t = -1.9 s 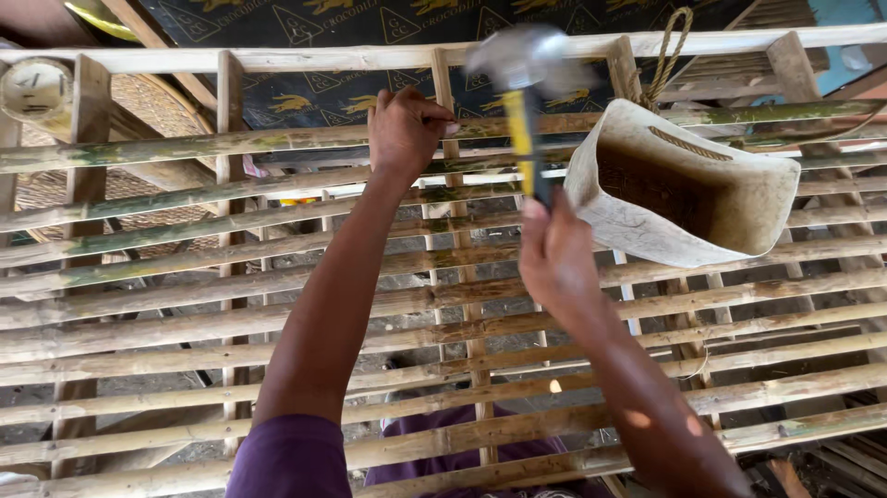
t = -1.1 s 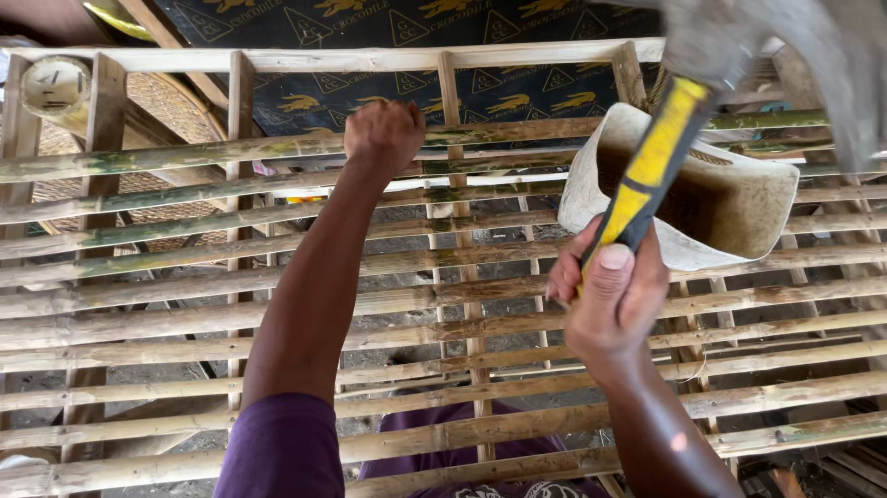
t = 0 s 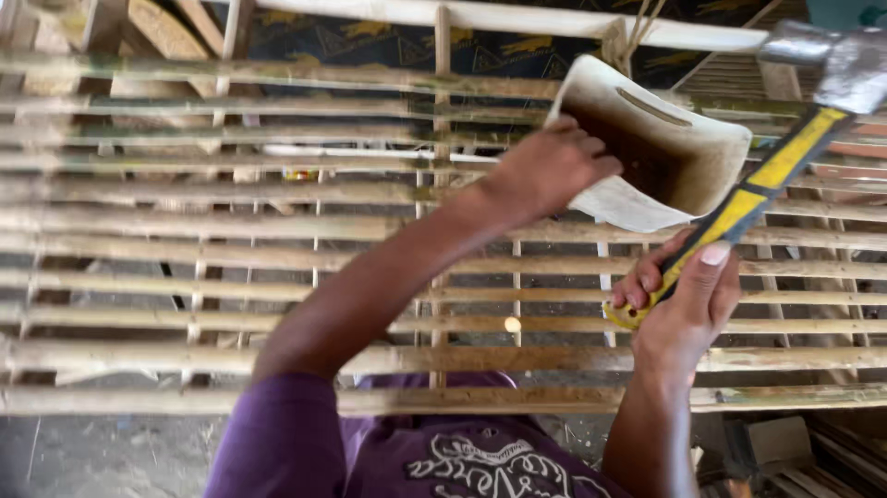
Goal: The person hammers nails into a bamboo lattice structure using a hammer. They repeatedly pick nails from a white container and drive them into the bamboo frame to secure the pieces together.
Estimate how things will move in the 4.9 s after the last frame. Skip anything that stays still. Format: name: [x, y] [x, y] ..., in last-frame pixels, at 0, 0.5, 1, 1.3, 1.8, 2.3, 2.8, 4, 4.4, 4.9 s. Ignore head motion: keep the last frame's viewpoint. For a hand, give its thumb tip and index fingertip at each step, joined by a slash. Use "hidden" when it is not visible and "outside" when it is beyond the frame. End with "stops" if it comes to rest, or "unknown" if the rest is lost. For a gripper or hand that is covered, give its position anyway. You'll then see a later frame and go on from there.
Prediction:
claw hammer with yellow and black handle: [765, 180] [625, 193] [644, 208] [623, 221] [407, 244] [390, 248] [399, 238] [415, 229] [381, 240] [383, 200]
left hand: [577, 174]/[615, 165] [507, 205]/[504, 199] [550, 224]/[550, 220] [553, 198]/[555, 193] [287, 204]/[294, 199] [319, 224]/[310, 217] [293, 241]/[291, 224] [245, 174]/[243, 178] [246, 173]/[242, 171] [242, 171]/[239, 165]
right hand: [726, 252]/[669, 259] [613, 257]/[581, 269] [638, 263]/[600, 273] [617, 296]/[577, 297] [421, 314]/[421, 329] [390, 318]/[395, 329] [417, 285]/[417, 308] [435, 283]/[435, 302] [408, 279]/[425, 292] [407, 249]/[429, 270]

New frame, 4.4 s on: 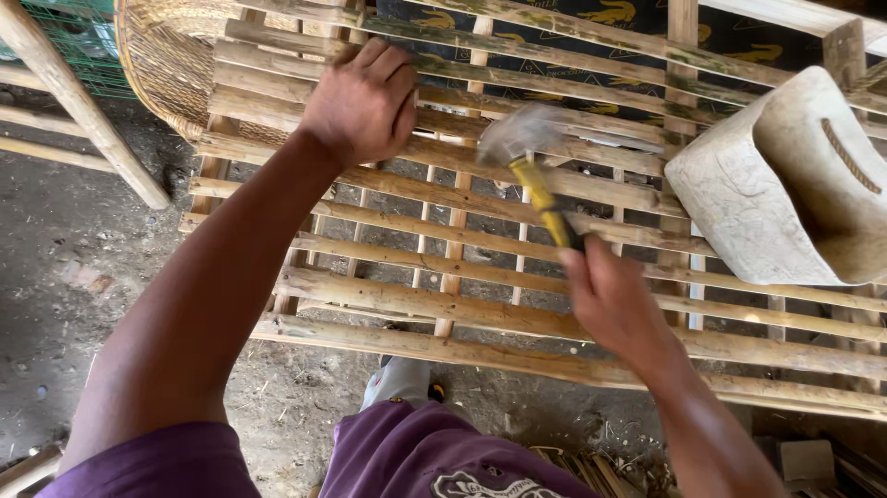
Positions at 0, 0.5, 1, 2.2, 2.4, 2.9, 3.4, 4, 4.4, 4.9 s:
claw hammer with yellow and black handle: [542, 198] [570, 152] [608, 185] [689, 265] [675, 244] [573, 172] [558, 144] [613, 160] [606, 156] [626, 147]
left hand: [407, 86]/[399, 84] [401, 82]/[396, 75] [403, 92]/[399, 79] [802, 219]/[831, 193] [840, 169]/[860, 174] [491, 127]/[490, 119] [491, 117]/[488, 109] [486, 137]/[483, 66] [486, 130]/[486, 42] [480, 133]/[467, 43]
right hand: [568, 251]/[575, 269] [589, 218]/[596, 247] [629, 247]/[617, 278] [692, 289]/[675, 319] [682, 287]/[664, 313] [587, 223]/[591, 249] [565, 207]/[563, 235] [622, 211]/[601, 238] [616, 201]/[594, 231] [634, 212]/[612, 232]

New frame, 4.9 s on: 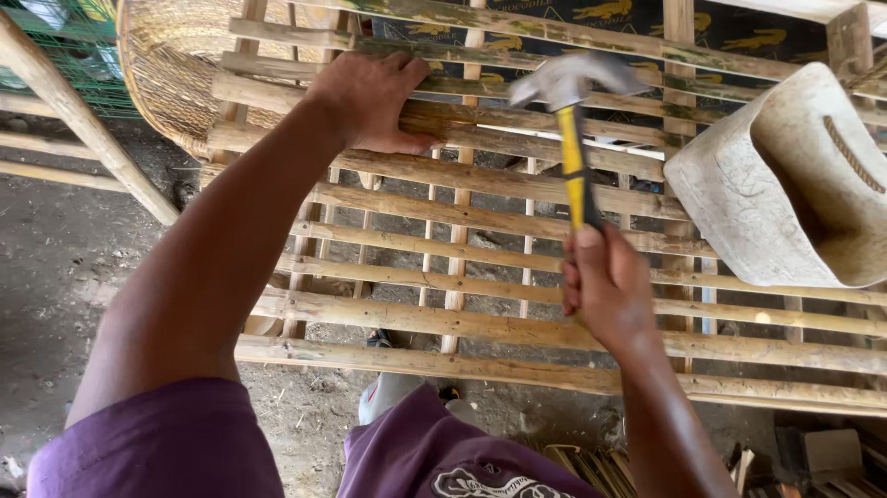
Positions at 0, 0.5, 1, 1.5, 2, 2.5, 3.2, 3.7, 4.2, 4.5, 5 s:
claw hammer with yellow and black handle: [575, 166] [786, 209] [564, 160] [652, 241] [661, 238] [619, 215] [644, 157] [648, 221] [657, 162] [648, 219] [584, 168]
left hand: [431, 158]/[411, 68] [432, 164]/[421, 74] [449, 113]/[436, 67] [804, 190]/[793, 203] [777, 221]/[782, 196] [673, 44]/[679, 39] [798, 234]/[797, 231] [805, 221]/[812, 223] [805, 250]/[800, 249] outside [457, 103]/[468, 93]
right hand: [588, 235]/[571, 256] [588, 214]/[584, 221] [581, 222]/[579, 256] [670, 264]/[643, 291] [660, 267]/[648, 298] [628, 273]/[610, 289] [628, 248]/[614, 264] [638, 236]/[621, 258] [635, 245]/[614, 265] [642, 241]/[620, 257] [594, 244]/[581, 251]

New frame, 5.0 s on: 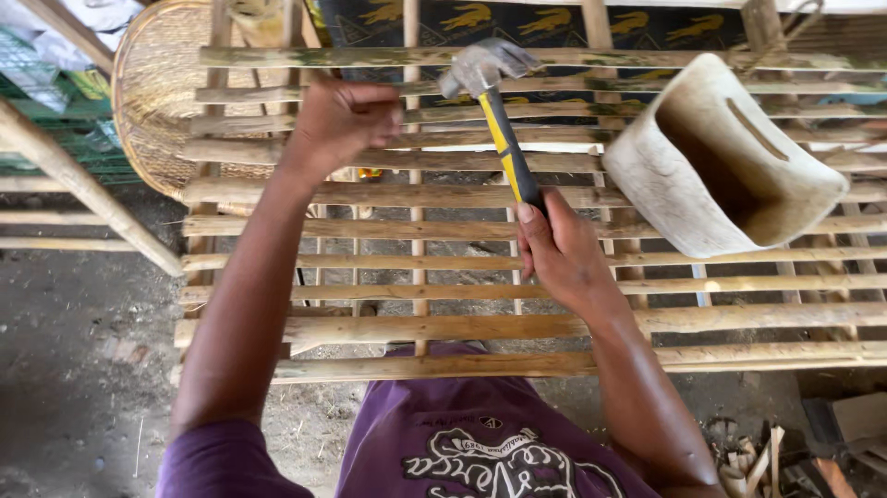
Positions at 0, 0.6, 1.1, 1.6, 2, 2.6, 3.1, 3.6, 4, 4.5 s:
claw hammer with yellow and black handle: [503, 144] [498, 133] [499, 137] [503, 146] [496, 146] [496, 152] [532, 135] [510, 141] [512, 140] [494, 112]
left hand: [394, 107]/[402, 98] [411, 138]/[406, 129] [405, 138]/[385, 136] [380, 113]/[384, 106] [352, 153]/[345, 173] [371, 134]/[351, 150] [395, 130]/[388, 111] [380, 106]/[384, 117] [373, 107]/[376, 95] [377, 109]/[374, 96]
right hand: [521, 205]/[517, 216] [513, 196]/[509, 220] [514, 184]/[509, 209] [516, 191]/[509, 214] [500, 198]/[510, 215] [502, 204]/[511, 219] [523, 196]/[530, 210] [514, 196]/[519, 212] [520, 186]/[513, 204] [514, 176]/[513, 204]

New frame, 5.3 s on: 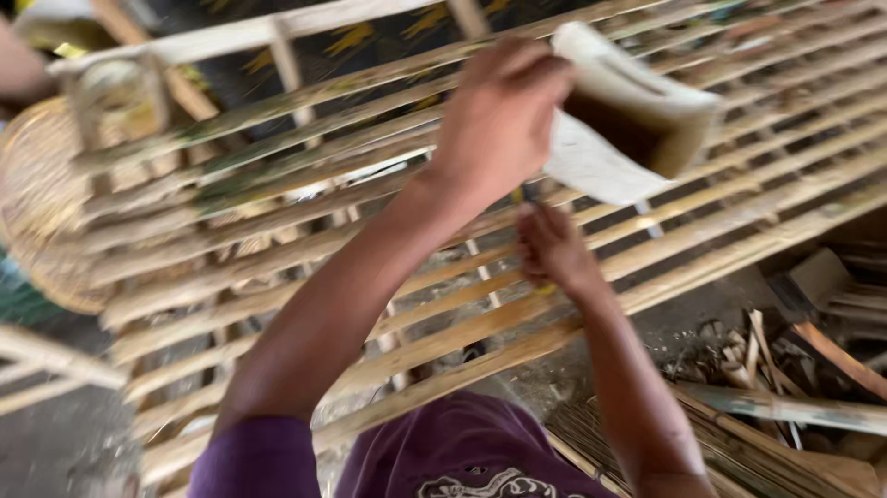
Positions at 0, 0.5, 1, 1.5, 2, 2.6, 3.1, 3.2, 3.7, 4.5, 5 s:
claw hammer with yellow and black handle: [529, 196] [483, 146] [459, 184] [365, 191] [372, 160] [387, 167] [392, 169] [386, 171] [385, 178] [382, 158] [345, 159]
left hand: [538, 107]/[548, 99] [637, 160]/[634, 153] [341, 99]/[343, 95] [283, 158]/[290, 153] [309, 170]/[306, 165] [291, 186]/[292, 180] [250, 210]/[226, 197] [239, 220]/[225, 216] [249, 212]/[250, 205] [231, 175]/[227, 158] [229, 175]/[220, 158]
right hand: [527, 212]/[521, 234] [513, 215]/[511, 238] [490, 228]/[495, 248] [396, 231]/[419, 239] [383, 213]/[399, 233] [415, 205]/[418, 232] [418, 202]/[420, 230] [414, 204]/[416, 231] [415, 209]/[418, 236] [408, 204]/[411, 225] [381, 208]/[399, 210]

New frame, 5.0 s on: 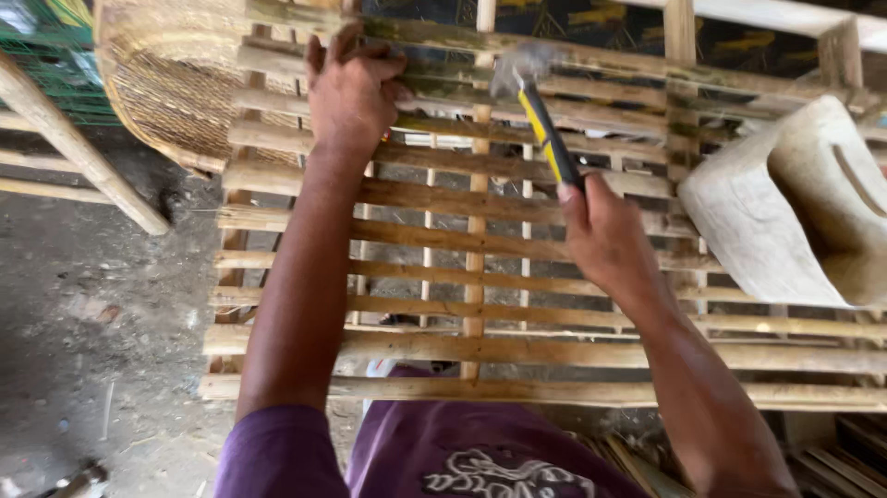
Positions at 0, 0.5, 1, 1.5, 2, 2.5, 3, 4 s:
claw hammer with yellow and black handle: [546, 136] [610, 138] [651, 164] [669, 164] [612, 141] [566, 101] [557, 104] [590, 118]
left hand: [399, 93]/[400, 73] [417, 95]/[413, 68] [809, 230]/[803, 232] [808, 252]/[807, 253] [510, 41]/[513, 45] [472, 81]/[468, 76] [467, 92]/[464, 79] [459, 91]/[432, 41]
right hand: [561, 200]/[567, 208] [614, 190]/[605, 219] [660, 234]/[646, 252] [663, 225]/[647, 241] [618, 206]/[607, 226] [583, 164]/[571, 188] [569, 154]/[557, 181] [600, 168]/[578, 190]

